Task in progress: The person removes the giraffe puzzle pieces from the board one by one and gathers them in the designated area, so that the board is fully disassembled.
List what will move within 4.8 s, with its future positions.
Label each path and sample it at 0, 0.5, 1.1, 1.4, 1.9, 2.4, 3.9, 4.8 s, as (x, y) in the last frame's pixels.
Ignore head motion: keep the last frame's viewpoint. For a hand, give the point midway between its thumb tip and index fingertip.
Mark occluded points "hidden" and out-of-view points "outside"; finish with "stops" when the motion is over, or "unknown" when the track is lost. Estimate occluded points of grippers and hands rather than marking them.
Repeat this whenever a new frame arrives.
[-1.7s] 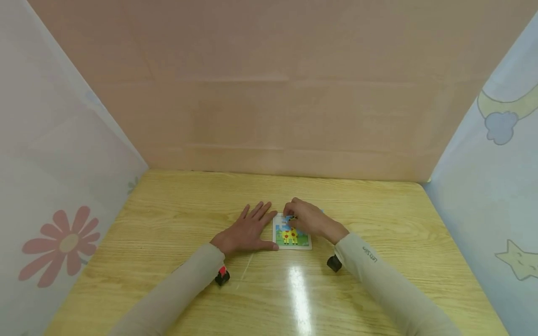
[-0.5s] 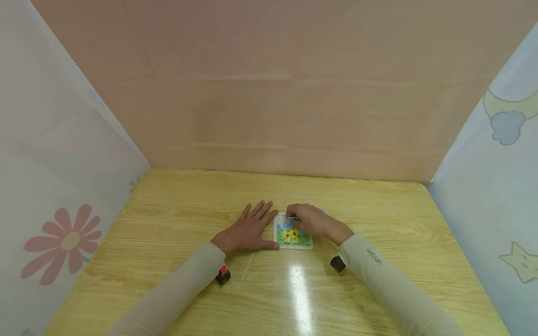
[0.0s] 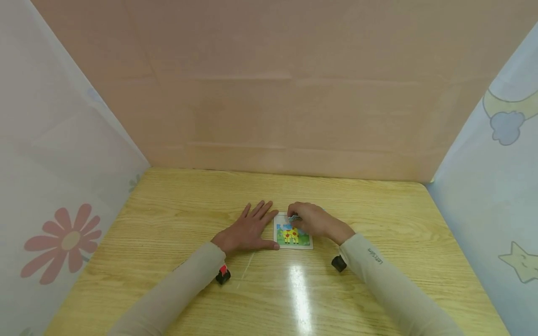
puzzle piece with giraffe head: (293, 219) (310, 206) (332, 212) (332, 213) (333, 213) hidden (337, 213) hidden
puzzle piece with red sun: hidden (302, 219) (302, 219) (302, 219) (302, 219) (302, 219) (301, 219) (317, 214)
right hand: (294, 225) (315, 207) (339, 211) (338, 212) (339, 214) (316, 219) (304, 224) (320, 216)

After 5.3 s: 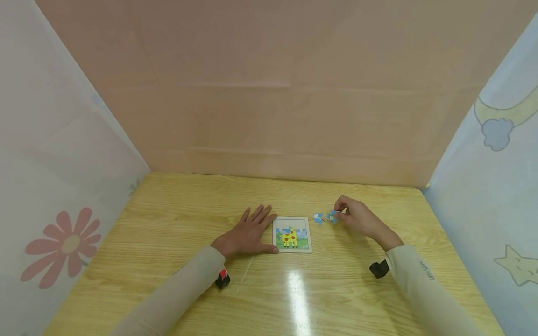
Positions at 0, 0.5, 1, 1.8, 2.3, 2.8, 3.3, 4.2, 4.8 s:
puzzle piece with red sun: (335, 216) (347, 217) stops
right hand: (341, 216) (354, 216) (352, 217) (346, 213) (306, 226) (287, 237) (284, 238) (284, 238) (286, 230)

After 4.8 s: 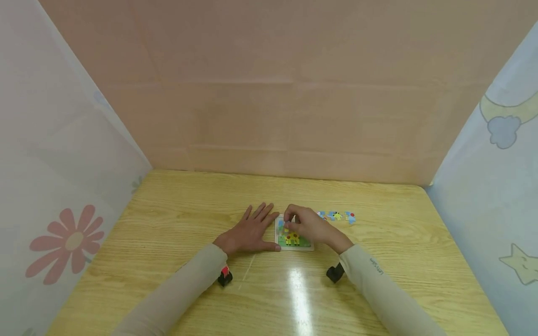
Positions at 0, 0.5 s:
puzzle piece with sky and giraffe rump: (285, 227) (303, 221)
right hand: (289, 228) (310, 220)

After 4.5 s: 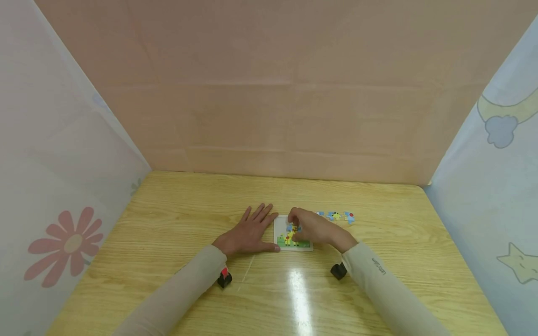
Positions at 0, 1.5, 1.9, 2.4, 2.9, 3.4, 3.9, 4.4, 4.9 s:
puzzle piece with giraffe neck and body: (292, 231) (339, 228) (339, 231) (338, 232) hidden hidden hidden hidden hidden
right hand: (295, 233) (347, 226) (346, 228) (345, 224) (327, 228) (309, 234) stops

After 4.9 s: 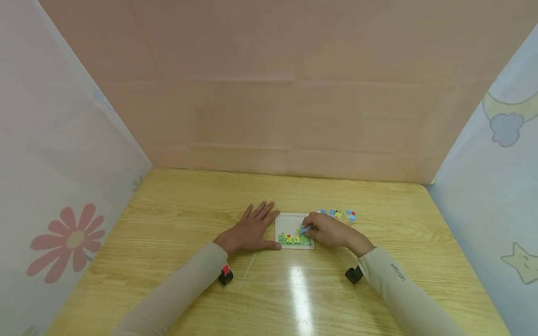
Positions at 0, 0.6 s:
puzzle piece with pale blue sky: (305, 230) (317, 223)
right hand: (308, 234) (323, 224)

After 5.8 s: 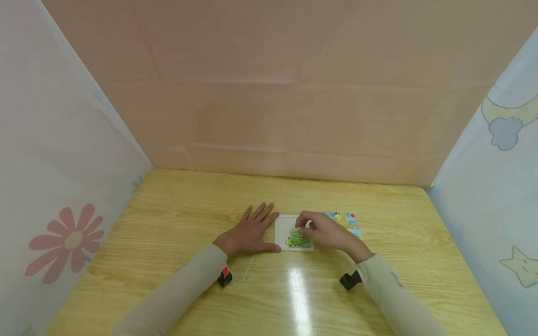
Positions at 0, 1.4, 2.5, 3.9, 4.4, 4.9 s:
puzzle piece with green grass: (297, 237) (325, 252) hidden hidden (326, 255) (326, 255)
puzzle piece with giraffe legs: (293, 244) (293, 244) (294, 241) (293, 244) (304, 243) (321, 243)
right hand: (302, 233) (331, 245) (304, 243) (304, 246) (315, 244) (332, 245)

